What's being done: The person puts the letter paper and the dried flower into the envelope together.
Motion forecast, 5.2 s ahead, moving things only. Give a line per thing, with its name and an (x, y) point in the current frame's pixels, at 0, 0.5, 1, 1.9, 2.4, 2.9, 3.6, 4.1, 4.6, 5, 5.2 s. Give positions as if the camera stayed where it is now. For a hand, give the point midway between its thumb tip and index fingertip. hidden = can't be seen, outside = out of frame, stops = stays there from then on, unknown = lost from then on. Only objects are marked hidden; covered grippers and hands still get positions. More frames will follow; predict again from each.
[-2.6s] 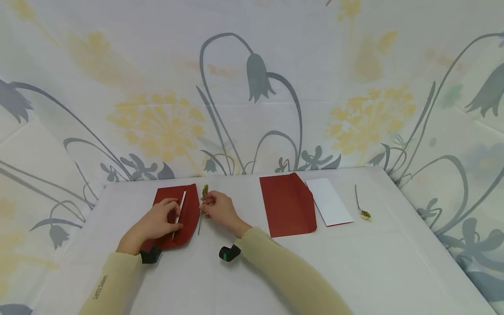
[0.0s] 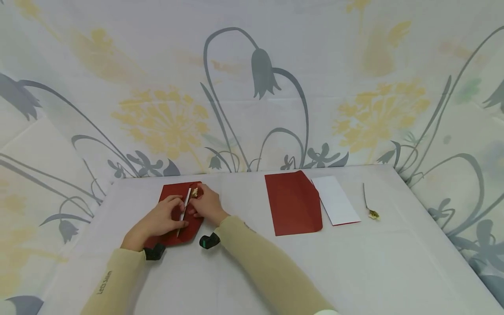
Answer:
dried flower with thin stem: (191, 198) (190, 205) (190, 206) (186, 208) (185, 206) (185, 210) (183, 209) (183, 211) (182, 213) stops
right hand: (196, 193) (196, 202) (195, 204) (190, 205) (190, 202) (190, 202) (186, 203) (187, 205) (187, 206) (185, 209) (185, 212)

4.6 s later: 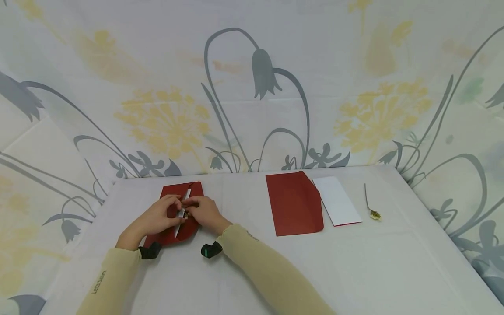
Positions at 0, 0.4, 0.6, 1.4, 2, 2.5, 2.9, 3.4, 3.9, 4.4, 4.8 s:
right hand: (188, 206) (187, 209) (186, 212) (186, 209) (188, 209) (191, 208) (196, 207) (207, 206) (236, 210) (280, 210) (301, 207)

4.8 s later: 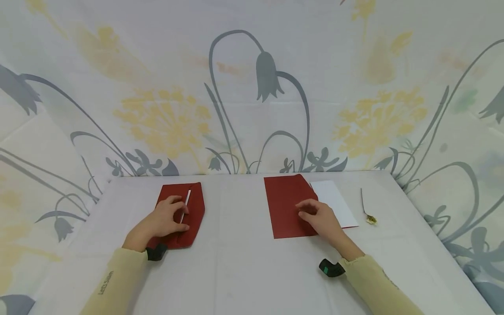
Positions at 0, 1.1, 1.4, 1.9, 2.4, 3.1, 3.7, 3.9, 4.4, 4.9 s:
left hand: (191, 220) (207, 204) (232, 208) (277, 214) (284, 216) stops
right hand: (299, 210) (302, 209) (303, 208) stops

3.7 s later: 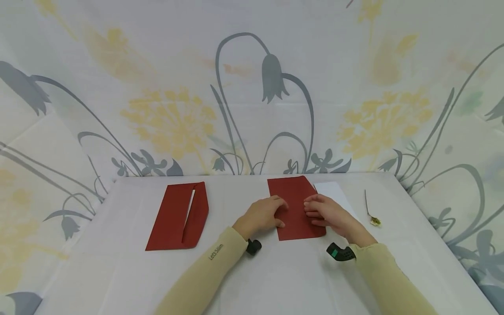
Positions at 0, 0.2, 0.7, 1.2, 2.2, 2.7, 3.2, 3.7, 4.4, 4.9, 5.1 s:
left hand: (287, 216) (287, 216) (288, 218) (290, 215) (304, 208) (304, 212) stops
right hand: (307, 203) (309, 202) (307, 204) (308, 205) (307, 210) (307, 210) (309, 209) (338, 199) (347, 202) stops

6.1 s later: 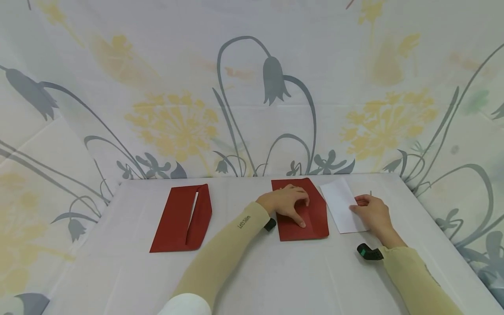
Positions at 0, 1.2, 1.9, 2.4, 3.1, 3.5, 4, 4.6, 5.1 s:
white folded letter paper: (344, 206) (350, 191) (332, 196) (328, 200) (323, 203) (321, 205) (319, 207) (316, 209) (314, 210)
right hand: (354, 203) (363, 189) (346, 191) (339, 193) (333, 199) (331, 200) (328, 204) (316, 207) (311, 207)

